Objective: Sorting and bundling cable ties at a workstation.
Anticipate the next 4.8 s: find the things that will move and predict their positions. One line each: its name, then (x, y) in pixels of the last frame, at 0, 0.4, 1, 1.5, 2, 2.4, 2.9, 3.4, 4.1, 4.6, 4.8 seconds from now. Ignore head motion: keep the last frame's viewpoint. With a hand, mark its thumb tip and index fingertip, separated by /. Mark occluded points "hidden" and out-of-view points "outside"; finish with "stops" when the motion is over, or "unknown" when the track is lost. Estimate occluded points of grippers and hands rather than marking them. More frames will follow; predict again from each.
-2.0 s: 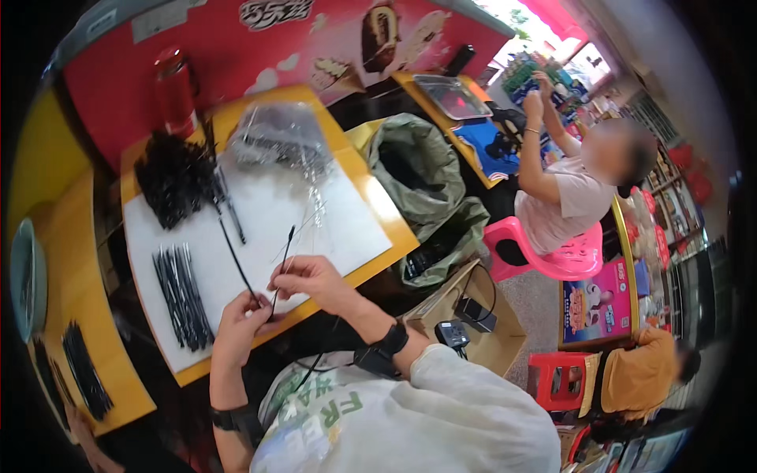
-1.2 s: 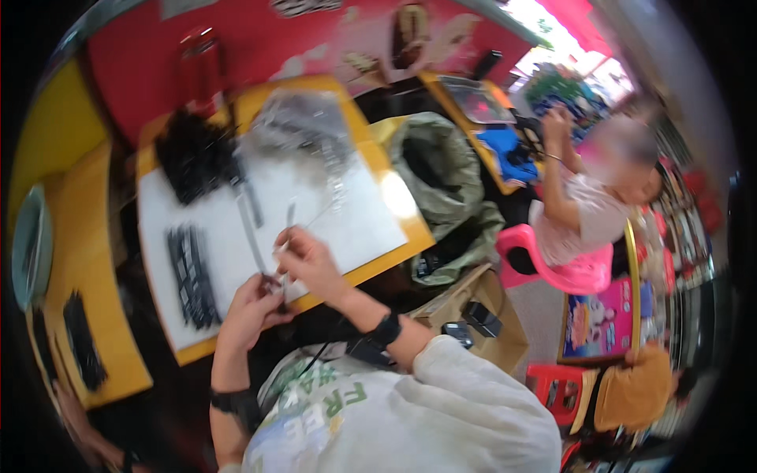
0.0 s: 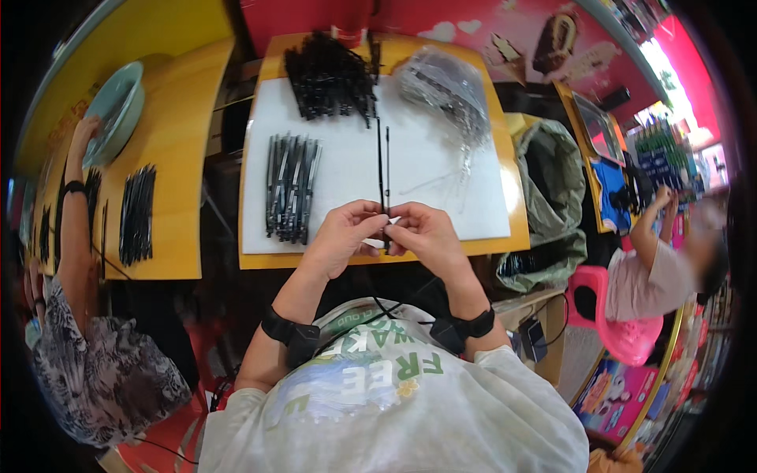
black hinged plastic rib: (384, 189) (348, 183) (331, 181) (371, 204) (373, 204) (379, 210) (385, 214) (386, 214) (380, 211) (384, 211) (378, 208)
thin metal wire: (426, 184) (426, 184) (438, 179) (427, 184) (415, 188) (405, 193) (400, 200) (395, 201) (394, 205) (393, 206) hidden
left hand: (380, 214)/(386, 213) (355, 207)/(359, 208) (336, 206)/(341, 207) (355, 215)/(361, 221) (356, 215)/(367, 221) (362, 220)/(371, 225) (367, 224)/(375, 229) (369, 222)/(377, 229) (365, 219)/(375, 227) (366, 223)/(376, 226) (368, 229)/(372, 228)
right hand: (389, 227)/(385, 217) (438, 192)/(432, 193) (420, 188)/(416, 193) (400, 193)/(399, 189) (391, 209)/(389, 206) (392, 214)/(389, 209) (390, 217)/(390, 215) (388, 216)/(387, 216) (389, 216)/(389, 218) (390, 217)/(388, 218) (397, 212)/(394, 211)

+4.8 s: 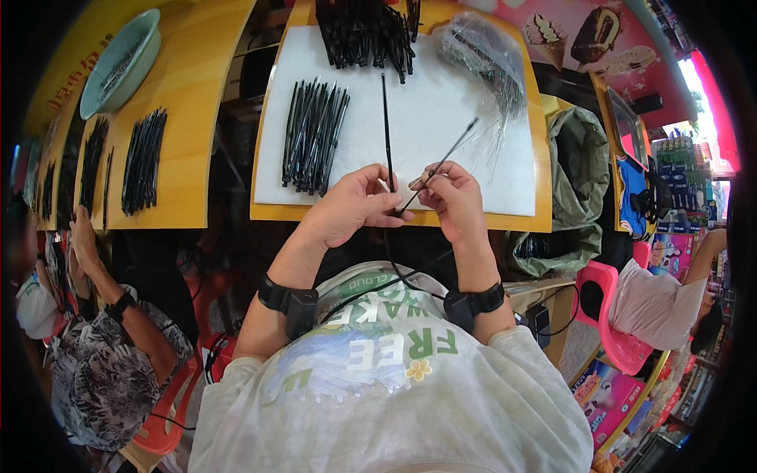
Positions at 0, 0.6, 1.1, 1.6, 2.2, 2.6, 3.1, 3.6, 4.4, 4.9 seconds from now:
black hinged plastic rib: (407, 168) (413, 167) (417, 163) (293, 118) (292, 137) hidden hidden hidden hidden hidden
black hinged plastic rib: hidden hidden hidden hidden (430, 104) (422, 135) (434, 135) (402, 135) (415, 143) (428, 164)
thin metal wire: hidden hidden hidden hidden hidden hidden hidden hidden (482, 218) (446, 161)
left hand: (395, 188)/(399, 188) (399, 198)/(401, 196) (404, 203)/(404, 202) (308, 153)/(298, 123) (299, 146)/(290, 130) (418, 136)/(413, 144) (422, 142)/(427, 144) (411, 156)/(415, 157) (403, 156)/(410, 162) (407, 168)/(415, 176)
right hand: (427, 175)/(423, 173) (437, 170)/(429, 165) (426, 170)/(429, 169) (411, 55)/(409, 50) (452, 151)/(446, 148) (443, 185)/(436, 179) (450, 190)/(441, 181) (435, 190)/(434, 179) (482, 228)/(478, 227) (439, 171)/(435, 166)

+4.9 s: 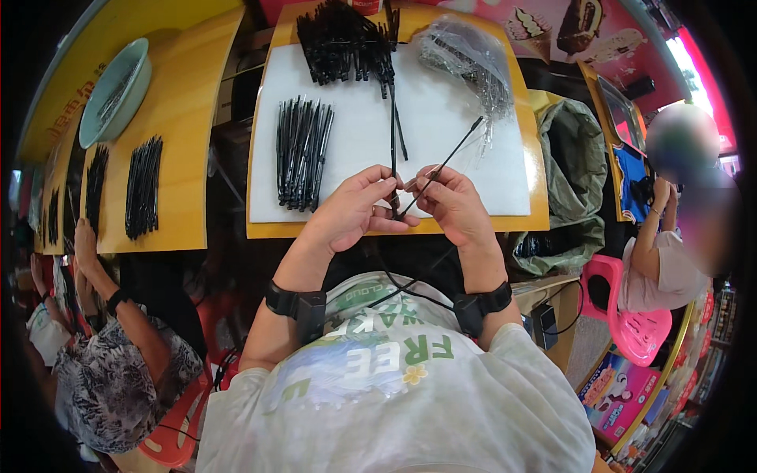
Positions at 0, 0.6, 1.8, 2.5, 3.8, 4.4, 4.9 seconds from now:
black hinged plastic rib: (412, 171) (417, 174) (422, 134) (363, 135) hidden hidden hidden
black hinged plastic rib: (399, 128) (399, 128) (399, 128) hidden (394, 166) (351, 149) (376, 160)
thin metal wire: hidden hidden hidden hidden hidden (436, 147) (403, 150)
left hand: (391, 177)/(400, 184) (396, 179)/(404, 184) (406, 185)/(408, 183) (351, 164)/(353, 159) (386, 190)/(386, 190) (345, 173)/(352, 176) (358, 181)/(364, 187)
right hand: (424, 178)/(420, 173) (421, 182)/(417, 178) (429, 161)/(427, 152) (379, 119)/(379, 113) (451, 171)/(445, 168) (434, 157)/(426, 159) (393, 166)/(390, 158)

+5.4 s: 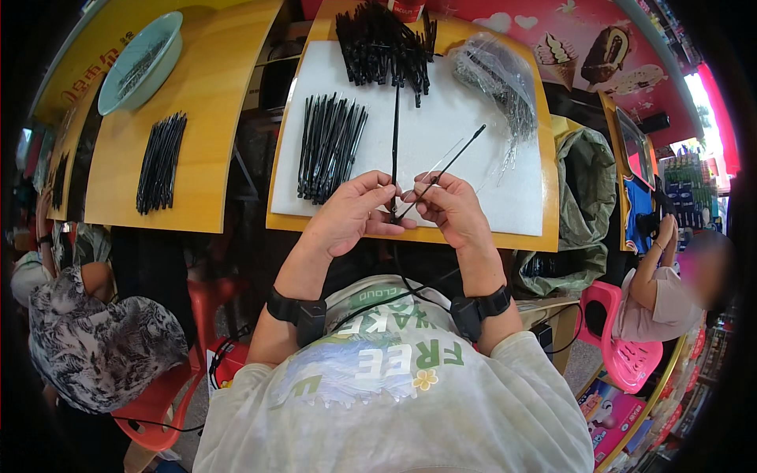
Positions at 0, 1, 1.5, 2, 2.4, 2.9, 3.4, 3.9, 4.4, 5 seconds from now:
black hinged plastic rib: (412, 175) (416, 178) (416, 175) (415, 162) (290, 134) hidden hidden hidden hidden hidden
black hinged plastic rib: hidden hidden hidden hidden hidden (435, 82) (431, 156) (422, 156) (439, 174) (438, 178)
left hand: (390, 185)/(397, 188) (398, 199)/(400, 197) (401, 205)/(401, 203) (399, 197)/(398, 198) (292, 160)/(286, 140) (302, 154)/(296, 142) (422, 169)/(424, 171) (406, 171)/(410, 169) (422, 177)/(425, 182) (423, 183)/(427, 186)
right hand: (419, 183)/(416, 179) (424, 182)/(423, 177) (437, 178)/(430, 169) (417, 161)/(418, 151) (431, 72)/(435, 67) (451, 103)/(446, 104) (438, 200)/(429, 191) (487, 175)/(486, 185) (473, 215)/(468, 216) (452, 189)/(449, 187)

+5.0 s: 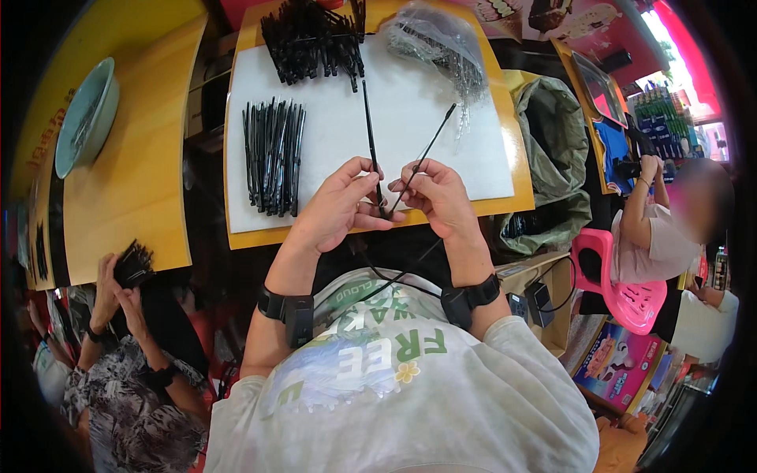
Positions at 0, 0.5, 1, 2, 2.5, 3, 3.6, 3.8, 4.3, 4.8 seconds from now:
black hinged plastic rib: (390, 163) (390, 162) (391, 163) (397, 165) (325, 132) (259, 160) hidden hidden hidden hidden
black hinged plastic rib: hidden hidden hidden hidden hidden (359, 23) (384, 125) (362, 136) (358, 144) (371, 149)
thin metal wire: hidden hidden hidden hidden hidden hidden hidden hidden (466, 115) (464, 175)
left hand: (374, 174)/(380, 174) (372, 174)/(379, 173) (373, 174)/(380, 175) (383, 201)/(383, 198) (328, 174)/(325, 163) (257, 187)/(253, 165) (333, 155)/(333, 151) (369, 156)/(372, 158) (353, 161)/(360, 160) (363, 171)/(368, 169)
right hand: (408, 171)/(405, 169) (407, 174)/(404, 174) (401, 177)/(397, 179) (408, 173)/(400, 166) (349, 126)/(346, 113) (358, 41)/(367, 36) (408, 162)/(400, 155) (386, 196)/(382, 186) (467, 127)/(470, 121) (455, 214)/(452, 210)

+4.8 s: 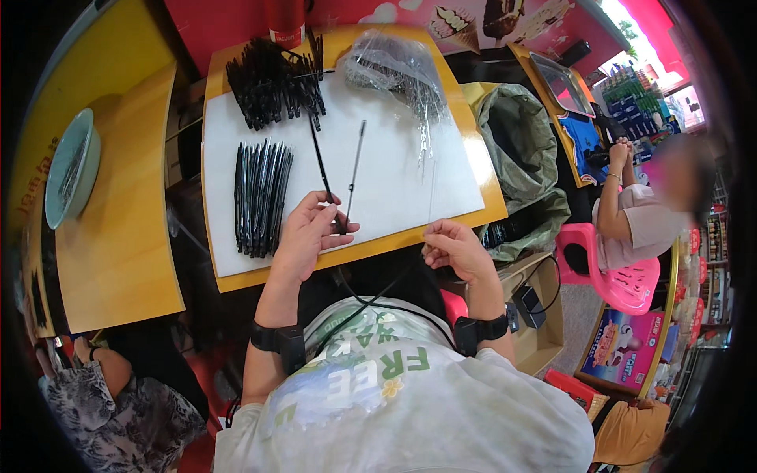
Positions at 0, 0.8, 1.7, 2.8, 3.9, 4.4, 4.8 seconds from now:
black hinged plastic rib: (338, 183) (348, 195) (361, 203) (358, 191) hidden hidden hidden
black hinged plastic rib: hidden hidden hidden hidden (261, 96) (324, 176) (315, 191)
thin metal wire: (432, 195) (369, 174) (368, 182) hidden hidden hidden hidden
left hand: (334, 204)/(338, 202) (331, 207)/(341, 205) (338, 213)/(347, 214) (352, 225)/(354, 225) (249, 205)/(249, 200) (328, 203)/(335, 204) (316, 210)/(324, 211)
right hand: (427, 234)/(425, 230) (356, 204)/(357, 195) (359, 207)/(360, 198) (365, 193)/(363, 183) (278, 115)/(274, 111) (362, 228)/(348, 213) (432, 176)/(432, 163)

